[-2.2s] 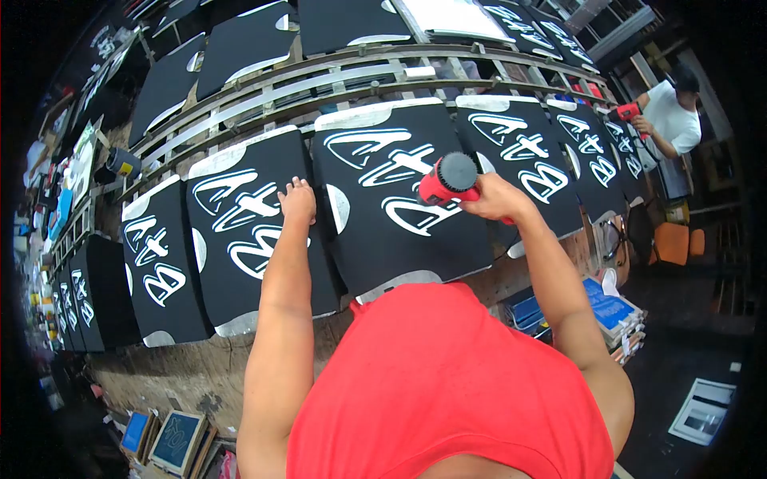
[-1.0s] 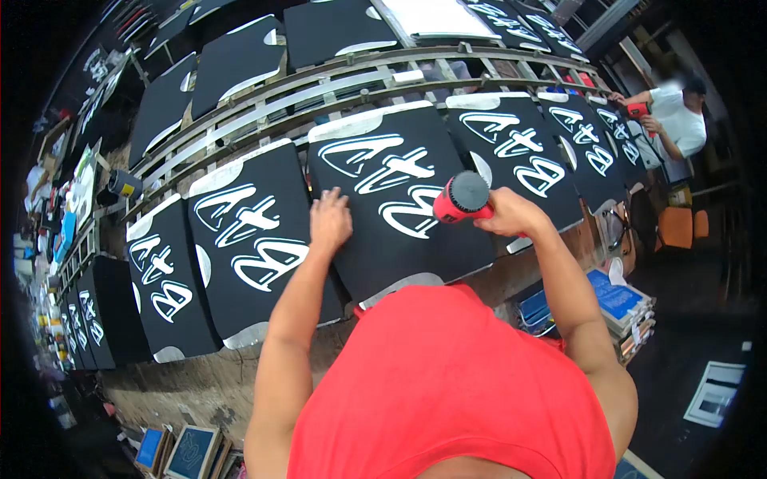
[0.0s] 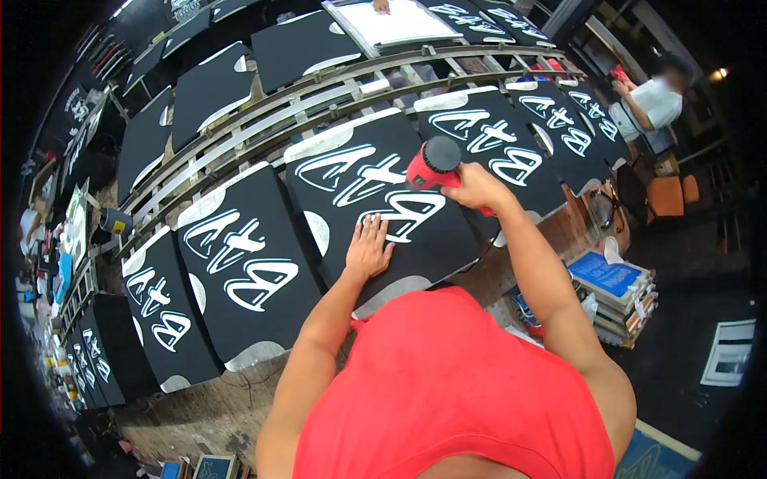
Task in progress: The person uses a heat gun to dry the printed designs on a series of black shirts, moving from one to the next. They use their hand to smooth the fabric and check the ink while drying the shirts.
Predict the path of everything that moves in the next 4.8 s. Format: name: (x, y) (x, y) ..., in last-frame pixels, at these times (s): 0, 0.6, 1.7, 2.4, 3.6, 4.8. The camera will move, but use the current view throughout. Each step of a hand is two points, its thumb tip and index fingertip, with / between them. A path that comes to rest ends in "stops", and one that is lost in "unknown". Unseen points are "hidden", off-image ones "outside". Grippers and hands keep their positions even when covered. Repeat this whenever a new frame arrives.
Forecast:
red heat gun: (435, 165) (522, 187) (613, 140) (518, 82) (501, 81) (451, 83)
left hand: (392, 240)/(384, 216) (408, 220)/(408, 209) (449, 184)/(444, 176) (443, 179)/(427, 153) (443, 188)/(429, 148) (441, 186)/(428, 149)
right hand: (447, 189)/(450, 172) (525, 212)/(525, 199) (617, 152)/(617, 149) (529, 91)/(522, 80) (512, 92)/(504, 80) (466, 93)/(463, 83)

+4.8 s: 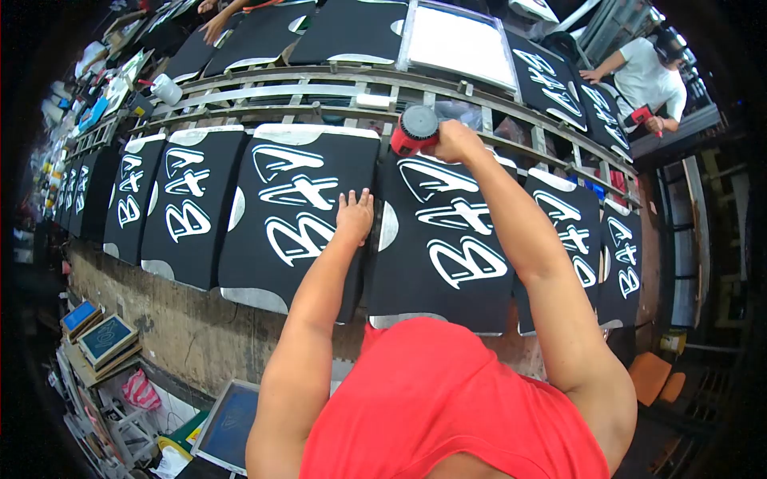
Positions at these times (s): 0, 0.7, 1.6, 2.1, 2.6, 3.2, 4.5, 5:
red heat gun: (415, 132) (476, 142) (493, 161) (465, 147) (437, 139) (422, 147) (510, 171) (494, 160)
right hand: (422, 151)/(436, 138) (483, 159)/(491, 147) (500, 179)/(504, 165) (473, 166)/(481, 154) (449, 157)/(456, 143) (436, 165)/(444, 151) (518, 186)/(523, 174) (507, 180)/(508, 168)

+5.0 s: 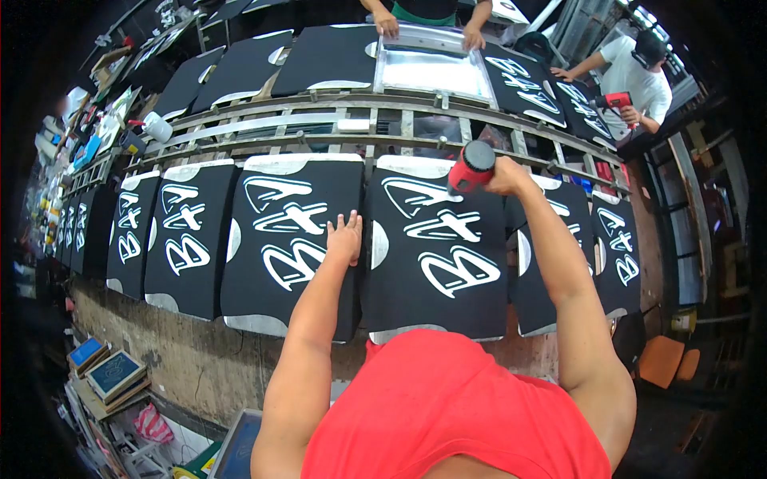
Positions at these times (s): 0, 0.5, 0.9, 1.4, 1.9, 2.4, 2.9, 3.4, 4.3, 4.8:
red heat gun: (472, 168) (435, 167) (413, 165) (393, 157) (428, 195) (464, 187) (499, 191) (502, 191) (454, 193) (422, 205)
right hand: (486, 186)/(487, 174) (449, 183)/(454, 174) (429, 181)/(434, 173) (410, 174)/(410, 160) (443, 211)/(448, 200) (474, 207)/(480, 197) (507, 211)/(511, 196) (511, 212)/(512, 196) (466, 211)/(472, 199) (437, 218)/(443, 206)

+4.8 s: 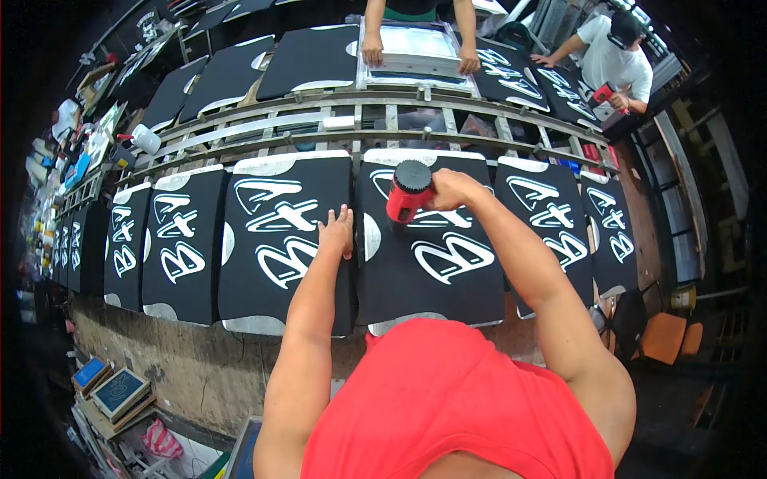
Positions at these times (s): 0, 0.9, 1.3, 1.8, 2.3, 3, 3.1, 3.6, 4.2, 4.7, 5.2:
red heat gun: (410, 192) (481, 178) (502, 187) (482, 191) (456, 183) (420, 196) (424, 195) (470, 194) (487, 197) (466, 142) (497, 190)
right hand: (426, 203)/(431, 192) (493, 195)/(495, 182) (511, 205)/(513, 190) (495, 206)/(497, 192) (472, 195)/(476, 187) (436, 208)/(438, 195) (441, 211)/(444, 198) (482, 214)/(486, 201) (503, 273)/(523, 231) (538, 221)/(535, 217) (538, 264)/(532, 259)

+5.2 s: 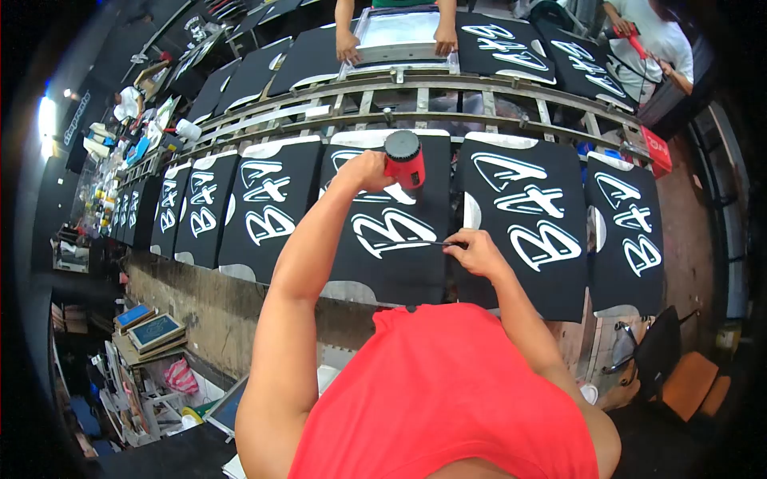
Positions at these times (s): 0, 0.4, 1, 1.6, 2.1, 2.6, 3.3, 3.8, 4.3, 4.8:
red heat gun: (403, 160) (407, 163) (367, 162) (324, 171) (369, 169) (386, 179) (348, 193) (332, 195) (356, 191) (373, 182)
left hand: (395, 178)/(387, 169) (395, 180)/(388, 168) (365, 179)/(353, 168) (325, 187)/(319, 177) (367, 187)/(355, 178) (374, 197)/(368, 180) (334, 207)/(322, 197) (320, 211)/(310, 203) (347, 212)/(335, 198) (358, 198)/(348, 185)
right hand: (446, 246)/(447, 240) (447, 232)/(449, 227) (424, 247)/(427, 238) (410, 264)/(407, 248) (426, 253)/(426, 245) (426, 260)/(426, 252) (417, 270)/(413, 258) (411, 279)/(404, 264) (418, 276)/(414, 264) (420, 274)/(416, 263)

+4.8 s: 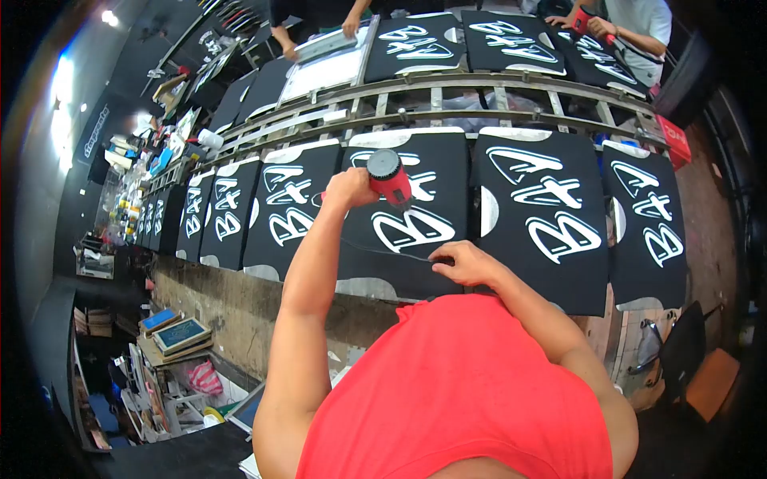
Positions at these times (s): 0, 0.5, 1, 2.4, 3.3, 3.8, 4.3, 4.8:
red heat gun: (388, 178) (428, 183) (433, 194) (384, 199) (356, 210) (373, 217) (405, 204) (438, 198)
left hand: (375, 194)/(365, 183) (413, 196)/(406, 184) (411, 204)/(404, 195) (367, 212)/(359, 206) (344, 227)/(334, 219) (363, 235)/(352, 226) (390, 221)/(382, 211) (419, 216)/(411, 202)
right hand: (436, 265)/(432, 255) (444, 268)/(441, 261) (446, 271)/(444, 266) (436, 273)/(433, 266) (432, 278)/(425, 270) (435, 279)/(430, 274) (439, 278)/(435, 274) (443, 277)/(439, 273)

